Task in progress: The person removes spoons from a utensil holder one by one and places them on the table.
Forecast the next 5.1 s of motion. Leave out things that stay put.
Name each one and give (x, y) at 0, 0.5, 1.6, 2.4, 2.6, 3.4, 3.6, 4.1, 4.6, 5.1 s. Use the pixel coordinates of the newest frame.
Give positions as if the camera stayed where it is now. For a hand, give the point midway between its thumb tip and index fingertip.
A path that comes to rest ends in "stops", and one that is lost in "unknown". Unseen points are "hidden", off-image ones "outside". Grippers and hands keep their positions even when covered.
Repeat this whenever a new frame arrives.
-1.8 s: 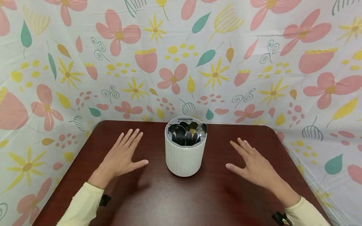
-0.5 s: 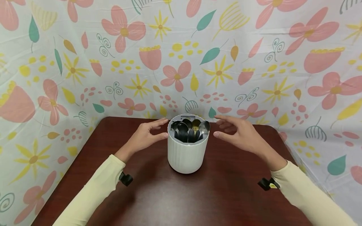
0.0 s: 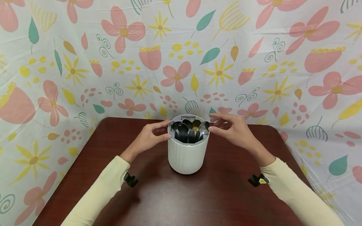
small silver spoon: (204, 129) (204, 129) (202, 129) (200, 129) (200, 128) (200, 116) (201, 111) (211, 101) (226, 106) (229, 118)
right hand: (215, 122) (210, 125) (213, 127) (213, 124) (212, 121) (215, 97) (215, 90) (223, 80) (236, 85) (239, 99)

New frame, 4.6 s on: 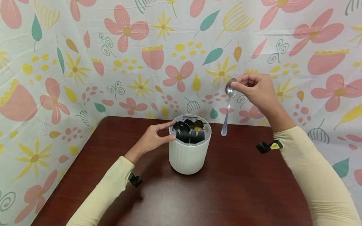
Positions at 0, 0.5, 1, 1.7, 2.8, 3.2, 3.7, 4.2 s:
small silver spoon: (228, 107) (231, 118) (229, 130) (224, 146) (219, 158) (219, 159) (218, 160) (217, 160)
right hand: (239, 85) (242, 100) (239, 113) (233, 130) (226, 143) (226, 143) (224, 144) (223, 145)

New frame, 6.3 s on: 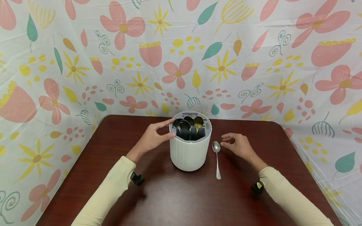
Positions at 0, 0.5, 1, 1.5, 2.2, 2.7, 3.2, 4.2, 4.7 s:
right hand: (227, 140) (229, 126) (225, 113) (213, 117) (206, 120) (206, 122) (206, 123) (207, 121) (210, 113)

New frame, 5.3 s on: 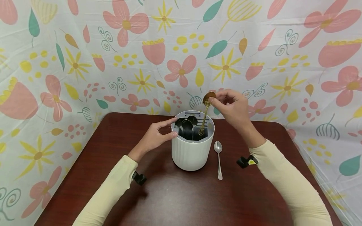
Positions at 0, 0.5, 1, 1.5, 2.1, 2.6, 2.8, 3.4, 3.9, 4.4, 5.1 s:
ornate gold spoon: (205, 114) (210, 101) (226, 96) (239, 104) (238, 127) (234, 139) (234, 143) (232, 152) (231, 154) (230, 156) (231, 158)
right hand: (218, 99) (224, 83) (239, 78) (250, 88) (246, 111) (242, 124) (241, 129) (239, 138) (238, 141) (238, 143) (237, 145)

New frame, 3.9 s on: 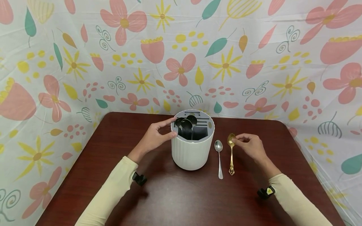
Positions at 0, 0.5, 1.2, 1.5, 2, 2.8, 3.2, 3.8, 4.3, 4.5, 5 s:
right hand: (239, 140) (238, 142) (237, 144) (237, 145) (236, 145) (238, 148) (239, 141) (238, 122) (222, 109) (212, 107) (201, 110)

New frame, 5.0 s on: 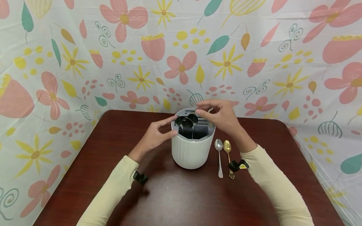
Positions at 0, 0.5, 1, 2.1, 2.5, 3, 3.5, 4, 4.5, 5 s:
round-bowled steel spoon: (193, 118) (193, 118) (192, 118) (194, 117) (196, 117) (200, 115) (206, 106) (225, 95) (242, 104) (246, 121)
right hand: (202, 109) (202, 115) (201, 118) (202, 117) (207, 111) (213, 101) (223, 85) (242, 76) (259, 85) (260, 104)

